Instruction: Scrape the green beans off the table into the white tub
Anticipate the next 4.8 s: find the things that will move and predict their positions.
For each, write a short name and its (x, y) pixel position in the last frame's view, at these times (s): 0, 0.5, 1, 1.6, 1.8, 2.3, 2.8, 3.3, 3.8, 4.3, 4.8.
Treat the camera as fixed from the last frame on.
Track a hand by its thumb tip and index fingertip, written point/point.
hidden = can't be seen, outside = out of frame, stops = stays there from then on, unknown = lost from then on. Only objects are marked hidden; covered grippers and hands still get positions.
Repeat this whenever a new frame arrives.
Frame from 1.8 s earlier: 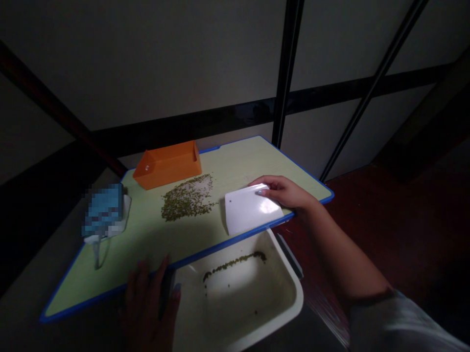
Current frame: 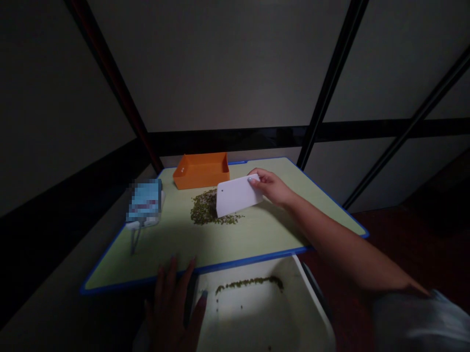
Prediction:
white plastic scraper: (239, 196) (230, 204) (229, 209) (230, 208) (230, 208) (230, 212) (232, 206) (241, 206) (245, 206) (245, 201) (246, 200)
right hand: (246, 180)/(250, 182) (238, 191)/(241, 192) (237, 196)/(239, 195) (239, 195)/(240, 195) (238, 196)/(240, 195) (238, 198)/(240, 198) (240, 193)/(243, 193) (244, 189)/(245, 186) (244, 189)/(246, 188) (248, 184)/(249, 184) (247, 186)/(246, 182)

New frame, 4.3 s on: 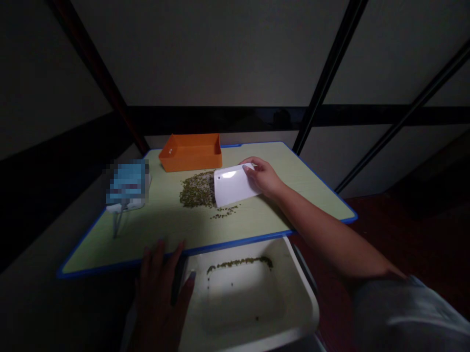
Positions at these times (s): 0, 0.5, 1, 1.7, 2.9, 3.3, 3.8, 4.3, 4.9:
white plastic scraper: (236, 185) (237, 183) (256, 177) (253, 190) (258, 213) (257, 207) (257, 192) (254, 193) (254, 196)
right hand: (240, 167)/(241, 167) (238, 169)/(238, 165) (256, 166)/(259, 160) (254, 178)/(256, 172) (256, 202)/(262, 192) (257, 197)/(265, 187) (256, 184)/(267, 176) (254, 186)/(264, 177) (253, 189)/(262, 179)

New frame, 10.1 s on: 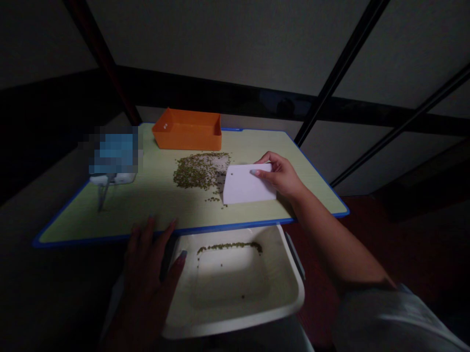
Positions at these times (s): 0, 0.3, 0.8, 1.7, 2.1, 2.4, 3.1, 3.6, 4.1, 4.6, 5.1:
white plastic scraper: (249, 184) (247, 186) (246, 192) (245, 202) (247, 180) (249, 179) (247, 181) (242, 183) (241, 186) (249, 188) (242, 185)
right hand: (249, 174)/(260, 167) (247, 178)/(258, 170) (245, 182)/(257, 174) (247, 192)/(259, 183) (252, 171)/(263, 166) (252, 168)/(263, 164) (250, 169)/(261, 166) (242, 172)/(254, 167) (241, 176)/(252, 170) (248, 176)/(259, 170) (243, 174)/(254, 170)

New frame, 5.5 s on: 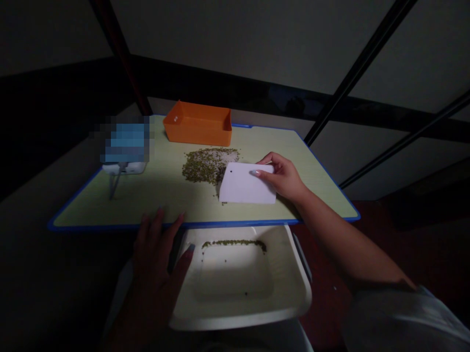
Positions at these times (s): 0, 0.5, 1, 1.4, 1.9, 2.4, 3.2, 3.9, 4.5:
white plastic scraper: (248, 184) (245, 190) (247, 199) (249, 187) (252, 183) (254, 182) (248, 183) (249, 181) (250, 186)
right hand: (249, 175)/(260, 169) (247, 181)/(256, 173) (250, 189)/(260, 179) (256, 177)/(267, 172) (257, 171)/(262, 165) (258, 171)/(260, 165) (251, 172)/(253, 166) (253, 170)/(256, 164) (253, 174)/(254, 168)

